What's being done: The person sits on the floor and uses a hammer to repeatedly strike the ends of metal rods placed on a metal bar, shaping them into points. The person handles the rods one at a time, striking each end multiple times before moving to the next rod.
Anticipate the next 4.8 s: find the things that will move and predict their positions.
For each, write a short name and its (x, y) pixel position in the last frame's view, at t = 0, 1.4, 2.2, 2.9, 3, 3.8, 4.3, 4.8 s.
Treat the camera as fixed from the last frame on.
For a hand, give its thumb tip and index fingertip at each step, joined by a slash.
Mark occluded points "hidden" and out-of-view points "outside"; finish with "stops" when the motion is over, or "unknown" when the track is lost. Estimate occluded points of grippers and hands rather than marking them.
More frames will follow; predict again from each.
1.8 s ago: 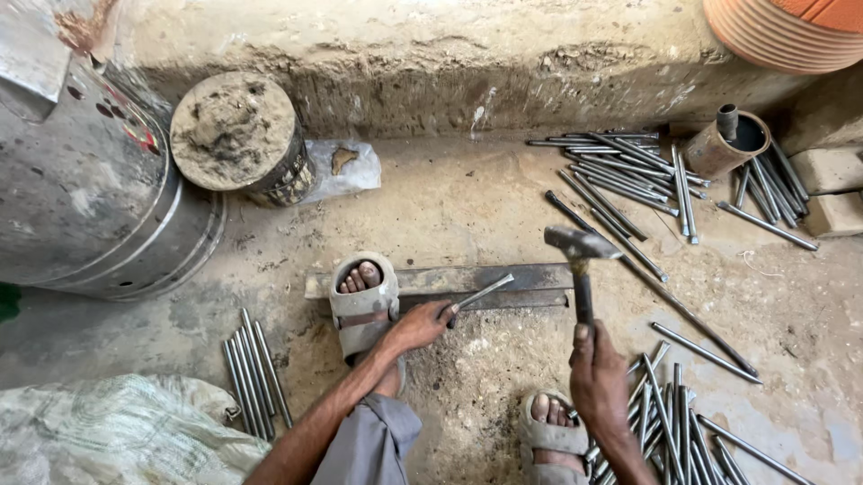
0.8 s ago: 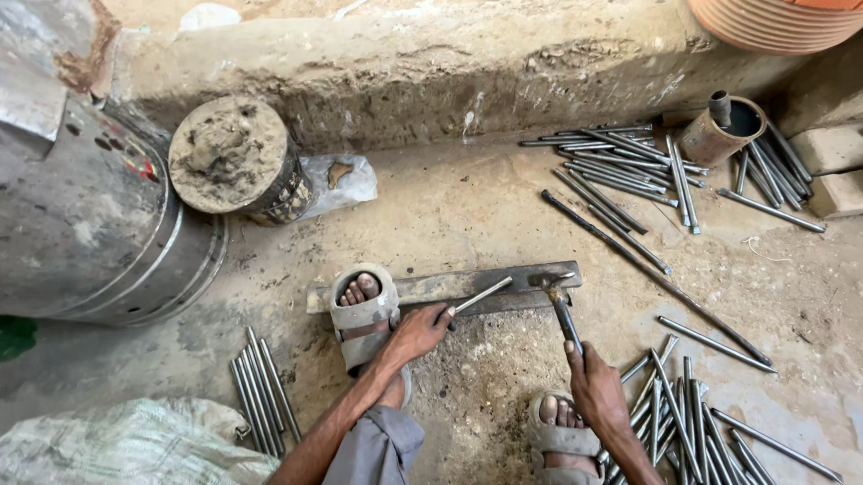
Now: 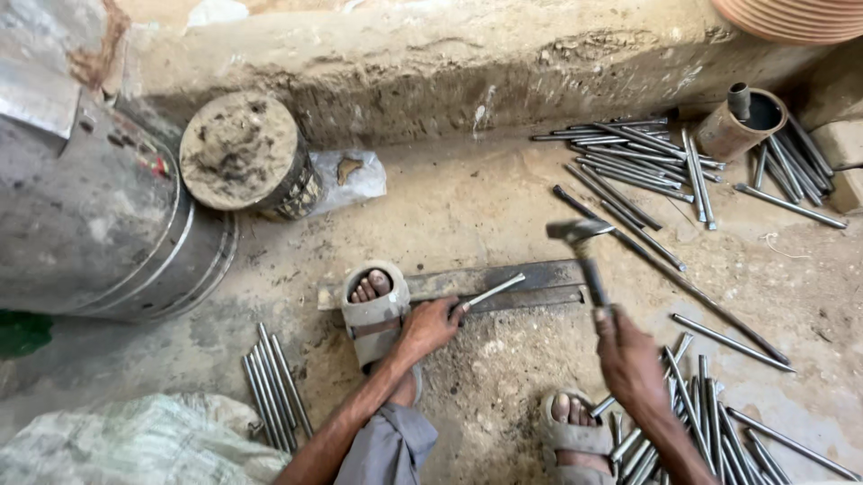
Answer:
hammer: (589, 269) (593, 285) (555, 310) (550, 306) (552, 305) (574, 292) (556, 292) (551, 310)
right hand: (605, 317)/(601, 325) (588, 335)/(585, 336) (562, 343)/(566, 346) (562, 344)/(572, 343) (562, 340)/(574, 340) (575, 317)/(581, 318) (566, 325)/(575, 336) (563, 348)/(571, 361)

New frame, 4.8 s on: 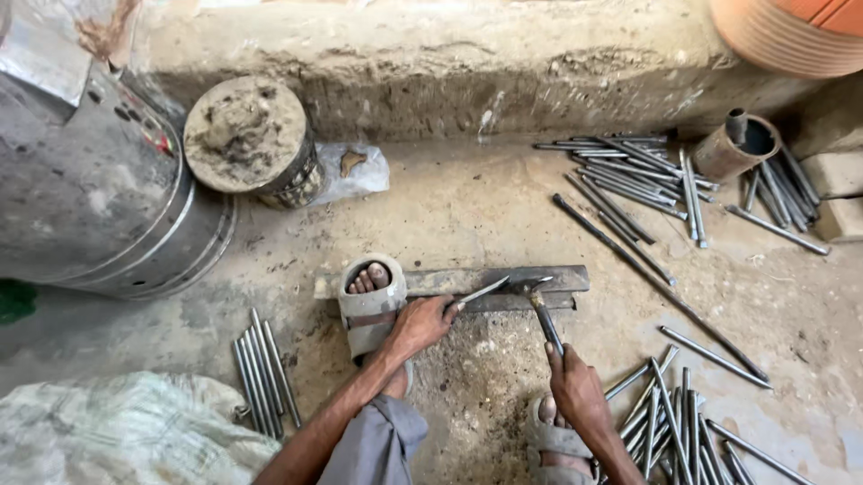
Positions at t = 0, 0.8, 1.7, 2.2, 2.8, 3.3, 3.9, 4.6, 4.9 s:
hammer: (542, 313) (543, 320) (544, 317) (539, 311) (535, 307) (537, 301) (550, 305) (564, 290) (540, 306)
left hand: (460, 305)/(455, 299) (442, 305)/(441, 322) (451, 310)/(448, 307) (448, 313)/(444, 292) stops
right hand: (552, 350)/(557, 364) (554, 351)/(540, 375) (555, 354)/(539, 369) (544, 352)/(544, 359) (540, 344)/(542, 348) (542, 341)/(543, 351) (556, 337)/(562, 341) (566, 342)/(568, 346) (549, 345)/(556, 351)

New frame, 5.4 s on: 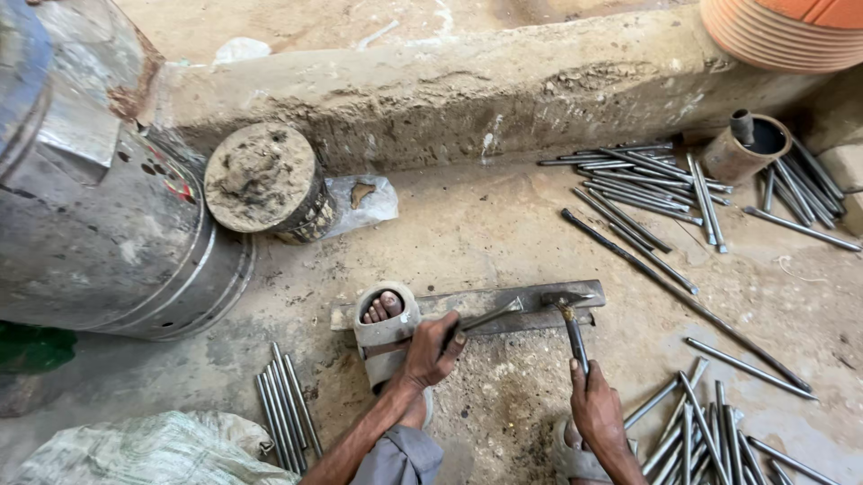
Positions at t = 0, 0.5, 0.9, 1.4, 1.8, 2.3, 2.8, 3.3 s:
steel rod with flattened tip: (485, 318) (465, 328) (464, 327) (479, 319) (490, 325) (493, 342) stops
left hand: (459, 338)/(454, 341) (453, 337)/(446, 348) (450, 335)/(444, 349) (458, 332)/(450, 349) (474, 342)/(464, 343) (478, 361)/(462, 346) stops

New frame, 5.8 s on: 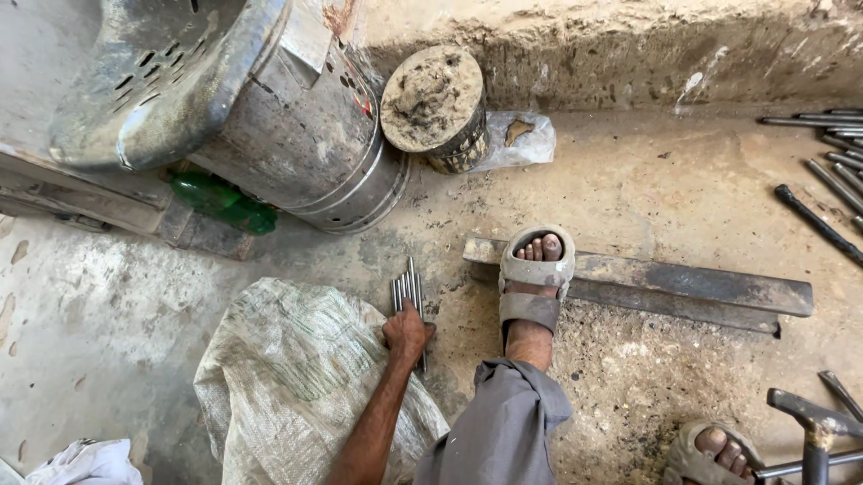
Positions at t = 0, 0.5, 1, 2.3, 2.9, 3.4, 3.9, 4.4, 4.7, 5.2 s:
hammer: hidden hidden (776, 433) (751, 367) (747, 340) (728, 334) (826, 295) (809, 294) (846, 350) (854, 339)
steel rod: (422, 323) (428, 327) (480, 269) (653, 307) (639, 292) stops
left hand: (434, 324)/(404, 299) (432, 315)/(422, 316) (478, 278)/(494, 276) (594, 316)/(589, 295) (589, 307)/(584, 300) stops

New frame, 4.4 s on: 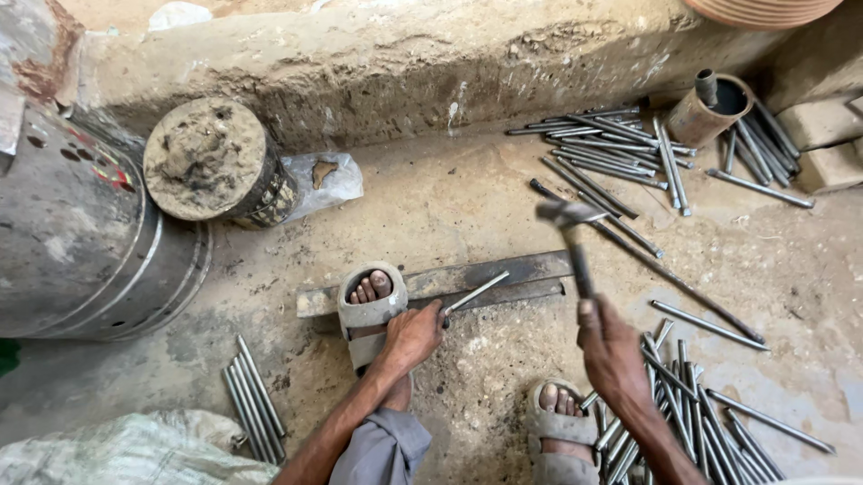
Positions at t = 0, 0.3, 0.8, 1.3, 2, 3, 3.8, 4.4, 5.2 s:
hammer: (577, 253) (609, 287) (610, 277) (555, 280) (530, 294) (611, 251) (527, 289) (527, 302) (524, 304)
steel rod: (475, 292) (477, 292) (476, 294) (467, 296) (471, 290) (469, 292) (465, 297) (461, 294) (457, 295)
right hand: (589, 313)/(582, 317) (577, 318)/(574, 308) (589, 319)/(585, 316) (560, 325)/(560, 332) (549, 326)/(550, 332) (601, 318)/(585, 329) (539, 321)/(548, 340) (541, 338)/(543, 350) (543, 329)/(548, 324)

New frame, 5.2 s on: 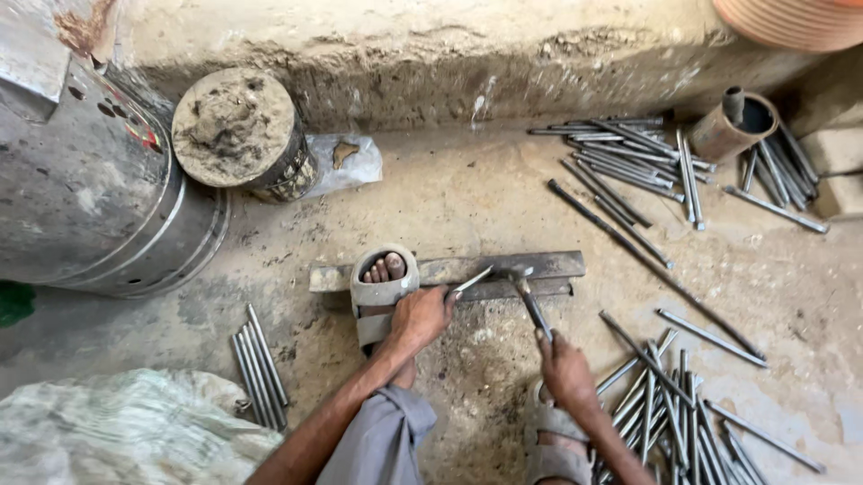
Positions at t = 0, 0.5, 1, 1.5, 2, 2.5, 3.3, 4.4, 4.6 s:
hammer: (529, 300) (540, 289) (545, 273) (534, 295) (527, 304) (525, 295) (610, 267) (563, 273) (517, 292)
steel rod: (464, 286) (462, 286) (458, 285) (463, 283) (464, 293) (461, 288) (460, 286) (444, 298) (442, 295)
left hand: (456, 301)/(447, 301) (453, 296)/(443, 298) (452, 301)/(443, 302) (449, 295)/(442, 300) (452, 305)/(445, 283) (451, 300)/(449, 284) (448, 299)/(447, 288) (445, 299)/(450, 285) (443, 291)/(450, 270)
right hand: (546, 326)/(551, 323) (548, 319)/(542, 324) (545, 309)/(542, 308) (544, 325)/(541, 343) (541, 338)/(539, 355) (537, 333)/(536, 343) (586, 317)/(571, 317) (558, 319)/(551, 325) (532, 317)/(540, 322)

